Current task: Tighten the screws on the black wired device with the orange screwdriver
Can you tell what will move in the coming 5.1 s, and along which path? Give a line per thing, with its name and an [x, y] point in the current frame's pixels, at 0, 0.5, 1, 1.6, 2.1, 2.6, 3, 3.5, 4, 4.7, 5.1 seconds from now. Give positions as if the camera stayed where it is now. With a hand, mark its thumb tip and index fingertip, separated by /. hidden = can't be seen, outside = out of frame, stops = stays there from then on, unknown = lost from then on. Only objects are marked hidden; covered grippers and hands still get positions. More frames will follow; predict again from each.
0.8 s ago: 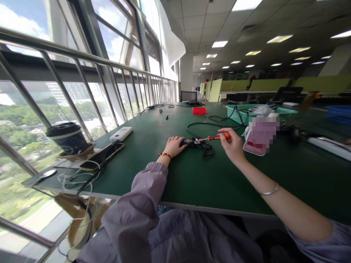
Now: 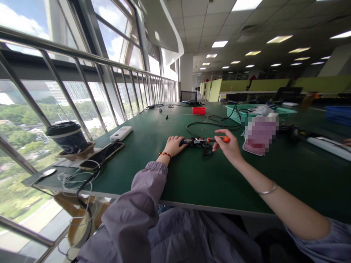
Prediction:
orange screwdriver: [216, 140] [212, 135] [215, 138] [215, 141] [214, 136] [216, 139] [214, 142] [214, 141] [204, 153] stops
black wired device: [191, 142] [191, 143] [191, 142] [191, 142] [191, 142] [191, 142] [191, 142] [191, 142] [186, 143] [138, 134] [140, 135]
right hand: [214, 137]/[215, 133] [211, 140]/[217, 127] [211, 139]/[221, 124] [213, 137]/[213, 134] [212, 138]/[218, 127] [212, 137]/[220, 127] [210, 140]/[216, 128] [211, 140]/[212, 132] [202, 161]/[197, 156] stops

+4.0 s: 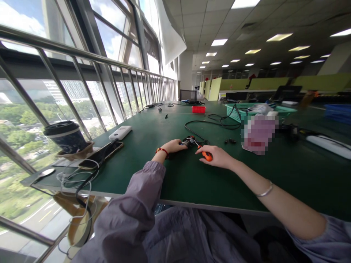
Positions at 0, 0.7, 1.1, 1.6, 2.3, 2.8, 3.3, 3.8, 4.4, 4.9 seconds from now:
orange screwdriver: [203, 152] [204, 152] [204, 152] [213, 139] [209, 144] [209, 144] [209, 145] [206, 146] stops
black wired device: [185, 142] [137, 133] [139, 134] [173, 135] [188, 139] stops
left hand: [187, 148]/[183, 147] [139, 138]/[134, 133] [136, 138]/[137, 135] [169, 139]/[170, 135] [148, 138]/[149, 132] [150, 139]/[153, 138] [170, 143]/[173, 145] [188, 137]/[192, 137] stops
right hand: [201, 160]/[196, 155] [202, 159]/[197, 155] [202, 159]/[197, 155] [210, 143]/[207, 138] [208, 150]/[204, 143] [207, 150]/[204, 144] [207, 150]/[204, 144] [202, 151]/[200, 146] stops

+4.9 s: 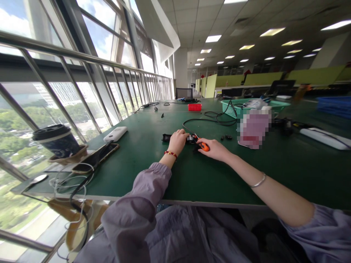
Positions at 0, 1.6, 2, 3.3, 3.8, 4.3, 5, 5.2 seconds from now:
orange screwdriver: [202, 143] [210, 127] [212, 124] [208, 130] [207, 130] [208, 130] [203, 129] [203, 131]
left hand: [186, 136]/[190, 135] [183, 142]/[181, 135] [180, 142]/[181, 137] stops
right hand: [199, 150]/[197, 144] [209, 123]/[207, 126] [215, 115]/[210, 121] [212, 124]/[211, 128] [211, 124]/[209, 129] [211, 125]/[210, 129] [204, 123]/[207, 121] [203, 122]/[204, 127]

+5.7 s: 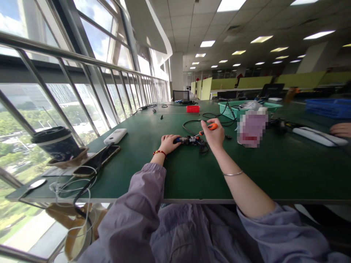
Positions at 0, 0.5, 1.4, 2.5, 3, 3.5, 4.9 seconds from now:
right hand: [202, 121]/[207, 124] [200, 124]/[208, 118] [200, 125]/[209, 116] [202, 124]/[214, 114] [200, 127]/[205, 118] [199, 126]/[209, 115] [200, 127]/[203, 125]

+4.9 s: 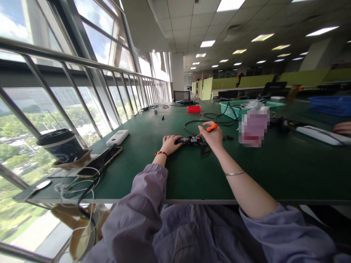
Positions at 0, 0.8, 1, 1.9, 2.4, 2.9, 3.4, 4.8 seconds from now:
right hand: [201, 127]/[204, 126] [200, 128]/[208, 118] [201, 126]/[204, 126] [201, 126]/[204, 125] [201, 127]/[203, 124] [199, 127]/[203, 122] [202, 127]/[208, 120] [200, 128]/[205, 121]

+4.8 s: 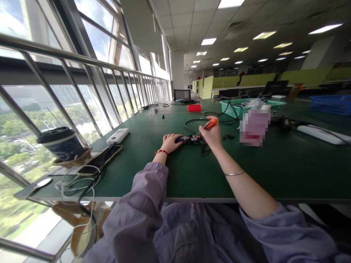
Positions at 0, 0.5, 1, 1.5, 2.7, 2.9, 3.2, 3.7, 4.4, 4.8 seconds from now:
orange screwdriver: [205, 127] [203, 124] [204, 124] [207, 128] [206, 129] [208, 127] [204, 125] [203, 122] [212, 130] [211, 130]
right hand: [200, 127]/[206, 119] [200, 127]/[208, 117] [199, 126]/[209, 117] [200, 125]/[209, 120] [202, 124]/[204, 125] [202, 125]/[208, 121] [201, 127]/[207, 120] [200, 127]/[208, 120] [211, 127]/[211, 128] [210, 128]/[209, 128]

